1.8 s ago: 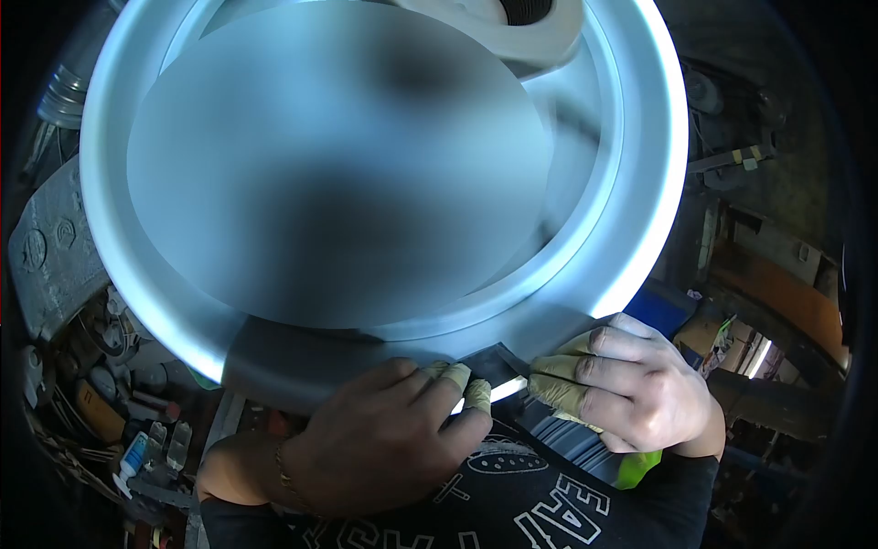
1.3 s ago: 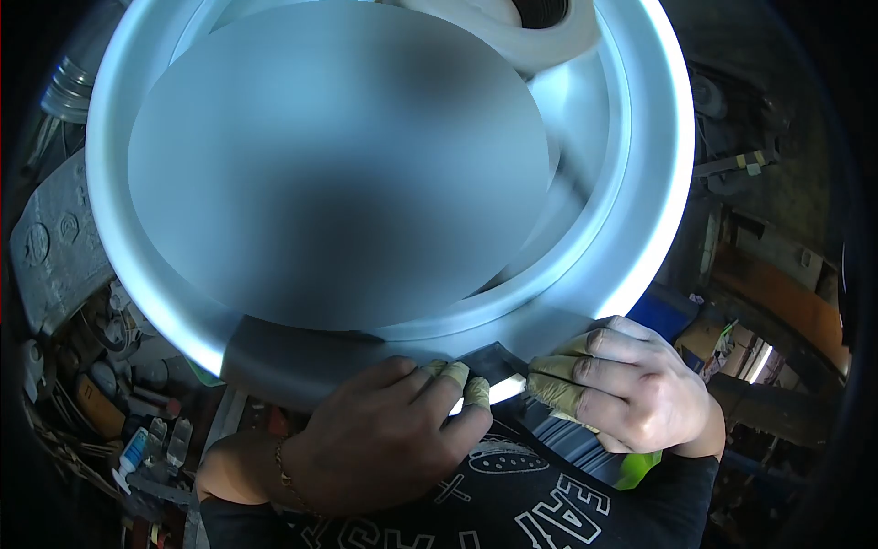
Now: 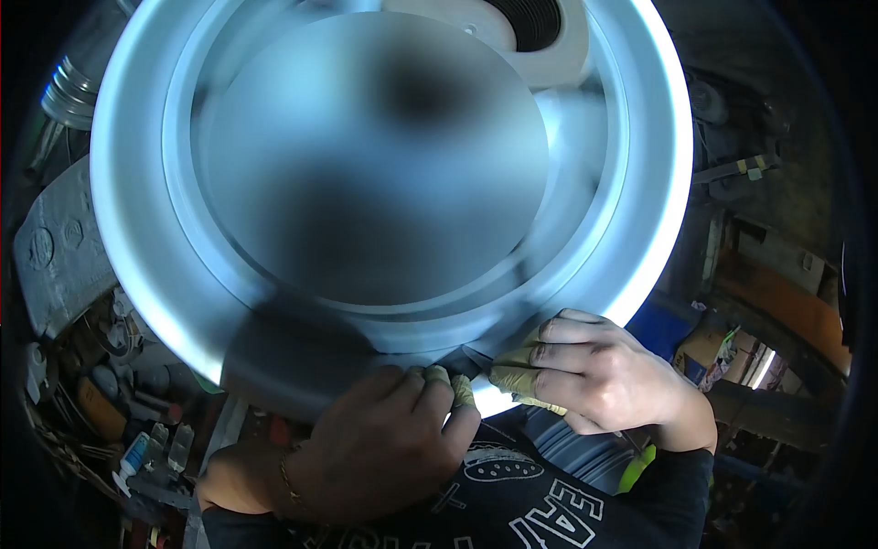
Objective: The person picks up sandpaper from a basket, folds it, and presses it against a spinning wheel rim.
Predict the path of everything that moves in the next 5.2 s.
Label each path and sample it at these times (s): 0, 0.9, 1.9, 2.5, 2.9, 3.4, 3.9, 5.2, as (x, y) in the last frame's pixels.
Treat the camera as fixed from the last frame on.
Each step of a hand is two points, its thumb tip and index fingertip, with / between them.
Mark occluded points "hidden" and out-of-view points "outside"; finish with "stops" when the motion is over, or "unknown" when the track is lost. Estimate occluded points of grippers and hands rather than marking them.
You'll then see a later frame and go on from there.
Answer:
gray sandpaper strip: (458, 365) (459, 366) (489, 376) (520, 422) (518, 432) (516, 445) (491, 392) (477, 373)
thin metal blade: (488, 362) (489, 363) (523, 375) (669, 490) (566, 455) (652, 442) (528, 395) (512, 374)
left hand: (441, 422)/(440, 407) (443, 423)/(442, 406) (459, 434)/(471, 403) (457, 430)/(493, 401) (483, 505)/(512, 517) (433, 467)/(469, 457) (454, 461)/(482, 429) (453, 433)/(466, 409)
right hand: (553, 405)/(527, 382) (555, 406)/(522, 382) (583, 418)/(559, 400) (672, 517)/(678, 487) (584, 477)/(564, 461) (629, 493)/(659, 457) (568, 454)/(566, 430) (569, 426)/(548, 397)

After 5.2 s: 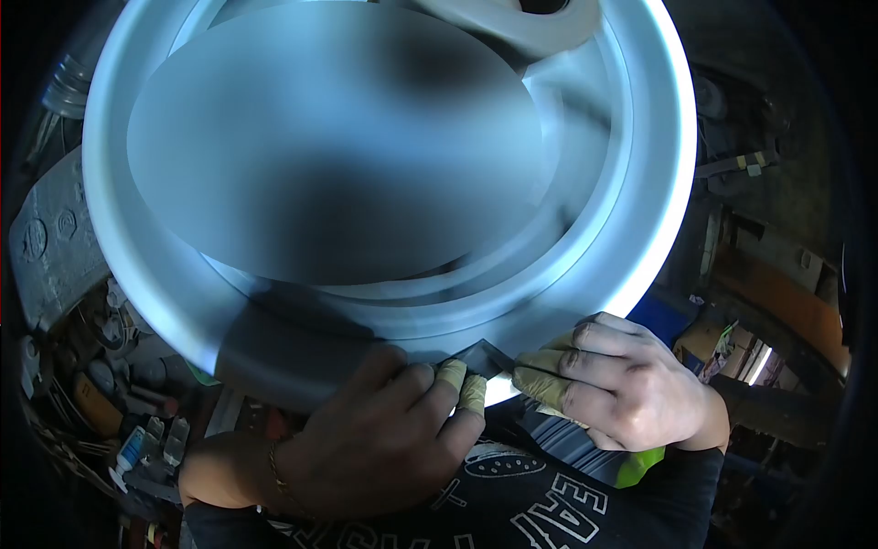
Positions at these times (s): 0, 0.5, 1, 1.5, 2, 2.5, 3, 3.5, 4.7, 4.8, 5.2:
gray sandpaper strip: (475, 360) (470, 355) (465, 351) (458, 348) (457, 347) (453, 348) (452, 348) (453, 347) (484, 356) (487, 357) (492, 362)
thin metal blade: (510, 361) (506, 356) (499, 351) (491, 348) (488, 345) (485, 346) (484, 346) (485, 345) (518, 358) (523, 359) (528, 364)
left hand: (450, 423)/(463, 397) (442, 422)/(460, 390) (442, 419)/(456, 388) (439, 416)/(444, 394) (437, 415)/(441, 392) (434, 415)/(438, 393) (436, 413)/(435, 398) (437, 415)/(436, 396) (453, 421)/(467, 384) (456, 421)/(471, 384) (460, 426)/(470, 402)
right hand: (569, 415)/(547, 385) (566, 410)/(543, 378) (558, 399)/(538, 376) (561, 393)/(534, 370) (555, 386)/(525, 365) (553, 386)/(522, 367) (560, 381)/(535, 370) (564, 383)/(542, 371) (574, 407)/(549, 384) (576, 410)/(554, 387) (578, 420)/(567, 396)

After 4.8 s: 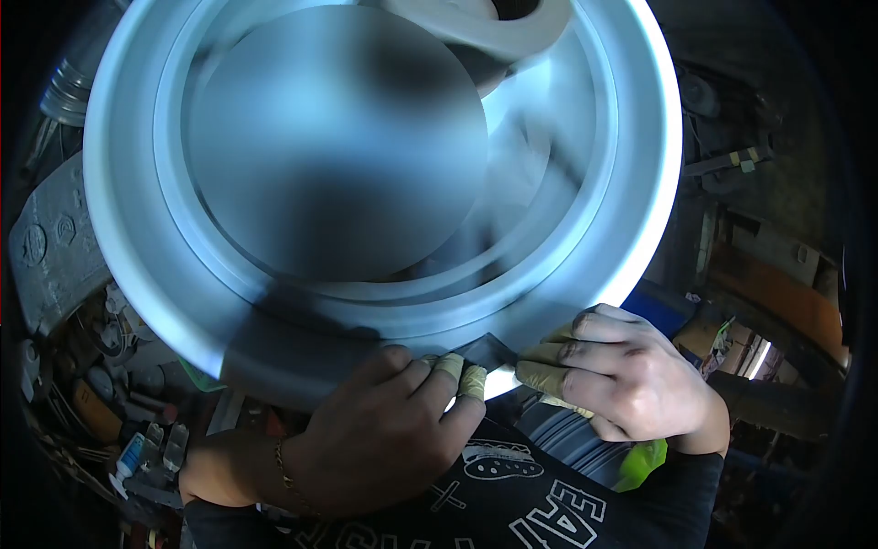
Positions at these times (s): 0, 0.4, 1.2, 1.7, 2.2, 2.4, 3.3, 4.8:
gray sandpaper strip: (479, 353) (483, 358) (463, 349) (453, 346) (449, 346) (454, 348) (481, 356) (484, 473)
thin metal blade: (514, 354) (519, 359) (499, 348) (486, 345) (482, 346) (487, 348) (518, 358) (566, 467)
left hand: (450, 417)/(464, 379) (454, 421)/(462, 397) (439, 413)/(451, 377) (435, 411)/(442, 381) (430, 411)/(435, 388) (432, 413)/(442, 381) (445, 420)/(464, 385) (489, 524)/(513, 512)
right hand: (568, 404)/(545, 381) (571, 414)/(559, 390) (559, 393)/(528, 367) (554, 388)/(520, 363) (553, 389)/(515, 362) (558, 392)/(527, 371) (577, 401)/(543, 375) (544, 491)/(538, 471)

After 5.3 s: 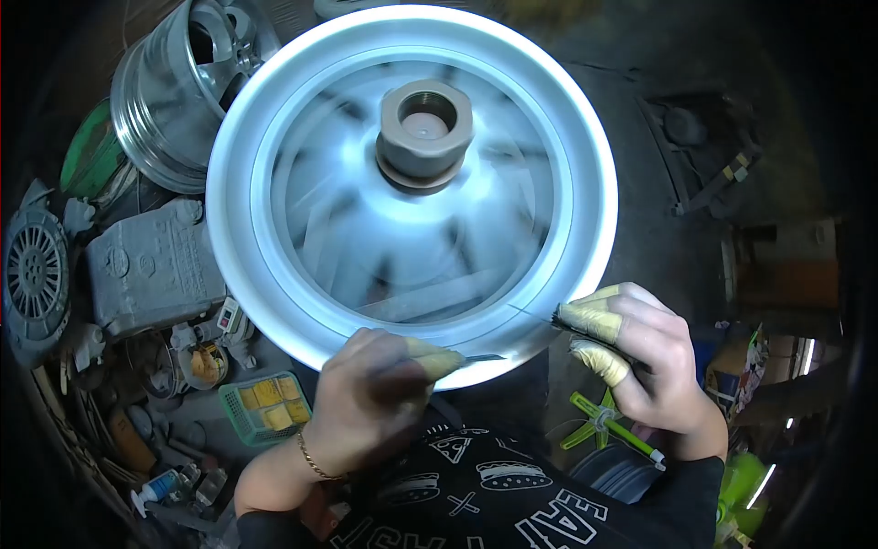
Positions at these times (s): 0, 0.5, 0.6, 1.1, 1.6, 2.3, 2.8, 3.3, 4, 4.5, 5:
gray sandpaper strip: (477, 358) (475, 357) (475, 357) (470, 352) (465, 349) (463, 345) (462, 343) stops
thin metal blade: (551, 321) (503, 363) (500, 362) (500, 348) (492, 345) (490, 343) (487, 340) (484, 340) stops
left hand: (425, 390)/(440, 357) (455, 408)/(466, 383) (455, 406)/(466, 384) (448, 403)/(461, 386) (452, 394)/(453, 385) (447, 391)/(455, 372) (445, 389)/(455, 367) (446, 390)/(453, 371) stops
right hand: (574, 358)/(561, 318) (557, 407)/(524, 376) (550, 402)/(520, 373) (554, 378)/(511, 357) (542, 374)/(517, 356) (545, 368)/(510, 350) (540, 365)/(505, 344) stops

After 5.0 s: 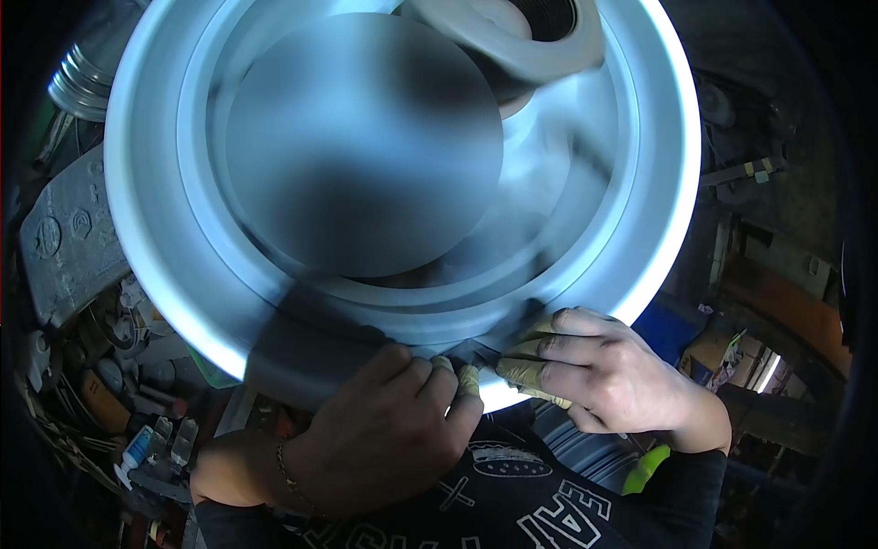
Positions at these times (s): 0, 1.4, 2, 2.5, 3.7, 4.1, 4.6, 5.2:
gray sandpaper strip: (464, 354) (493, 364) (492, 363) (481, 357) (471, 354) (491, 361) (527, 407) (509, 403)
thin metal blade: (495, 353) (528, 364) (529, 367) (514, 358) (503, 353) (523, 361) (647, 401) (559, 447)
left hand: (443, 418)/(448, 397) (462, 427)/(472, 399) (463, 432)/(473, 399) (460, 421)/(469, 388) (455, 421)/(449, 405) (463, 430)/(465, 412) (449, 423)/(494, 400) (498, 499)/(525, 491)
right hand: (559, 393)/(521, 372) (588, 417)/(550, 383) (579, 423)/(551, 390) (575, 404)/(534, 373) (570, 406)/(532, 377) (585, 416)/(553, 387) (662, 463)/(665, 437) (580, 460)/(562, 455)

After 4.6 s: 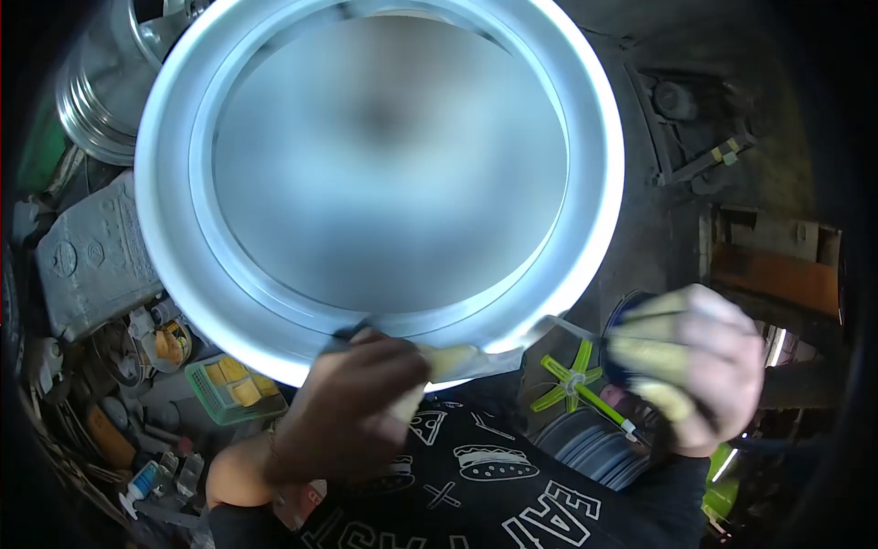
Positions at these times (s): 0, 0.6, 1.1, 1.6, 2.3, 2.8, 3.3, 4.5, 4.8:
gray sandpaper strip: (480, 364) (465, 363) (453, 362) (441, 353) (436, 347) (436, 343) (430, 340) (423, 339) (422, 338)
thin metal blade: (583, 334) (520, 402) (510, 377) (472, 352) (466, 344) (464, 340) (456, 337) (450, 336) (449, 335)
left hand: (414, 385)/(447, 356) (469, 458)/(487, 439) (418, 398)/(423, 383) (423, 409)/(436, 384) (422, 400)/(424, 387) (419, 397)/(424, 375) (413, 395)/(418, 374) (412, 399)/(410, 383) (409, 399)/(408, 383)
right hand: (622, 395)/(610, 363) (543, 411)/(528, 413) (570, 427)/(553, 384) (532, 398)/(504, 369) (530, 380)/(494, 357) (530, 372)/(484, 349) (523, 368)/(476, 344) stops

